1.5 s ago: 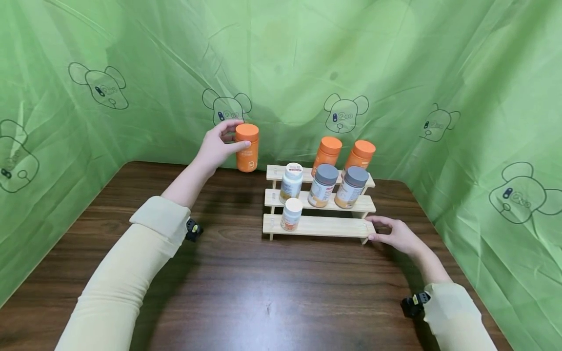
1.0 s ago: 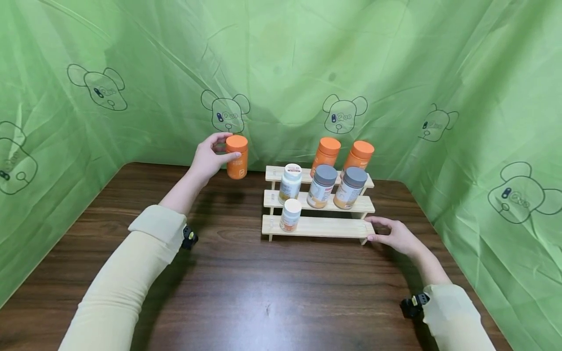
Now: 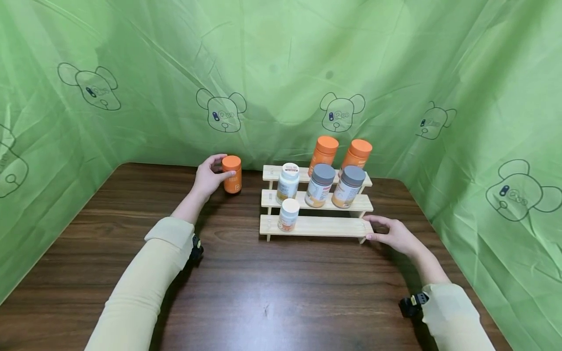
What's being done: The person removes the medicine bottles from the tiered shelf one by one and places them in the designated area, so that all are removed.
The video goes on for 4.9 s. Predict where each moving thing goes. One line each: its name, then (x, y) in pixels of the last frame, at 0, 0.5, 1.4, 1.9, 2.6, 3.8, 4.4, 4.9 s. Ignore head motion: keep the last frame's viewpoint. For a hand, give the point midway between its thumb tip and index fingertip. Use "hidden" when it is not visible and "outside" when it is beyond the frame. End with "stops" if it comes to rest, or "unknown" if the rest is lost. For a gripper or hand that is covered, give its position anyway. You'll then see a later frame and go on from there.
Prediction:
left hand: (227, 162) (227, 165) (226, 162) (228, 155) (245, 144) (302, 132) (316, 134) (327, 135)

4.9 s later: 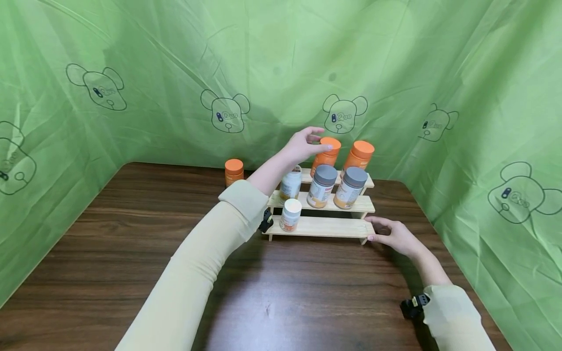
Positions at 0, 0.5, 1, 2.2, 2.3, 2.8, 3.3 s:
orange medicine bottle: (328, 155) (328, 155) (327, 156) (315, 145) (314, 144) (302, 137) (286, 136)
left hand: (329, 137) (332, 140) (332, 142) (319, 128) (318, 127) (308, 120) (290, 115)

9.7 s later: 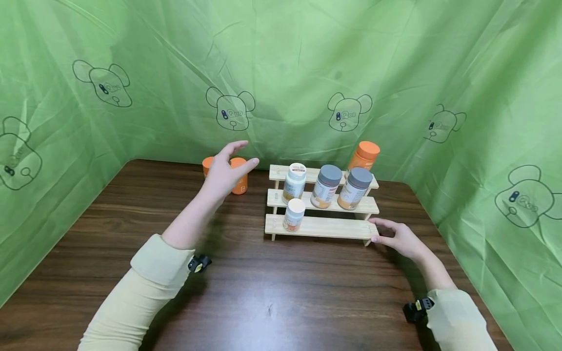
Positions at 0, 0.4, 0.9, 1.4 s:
left hand: (251, 149) (271, 150) (302, 148) (333, 148)

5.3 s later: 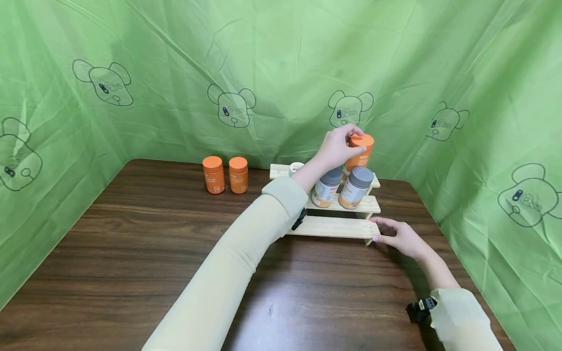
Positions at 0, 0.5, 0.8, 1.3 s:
orange medicine bottle: (358, 154) (348, 145) (344, 140) (342, 136)
left hand: (365, 141) (355, 129) (353, 122) (351, 116)

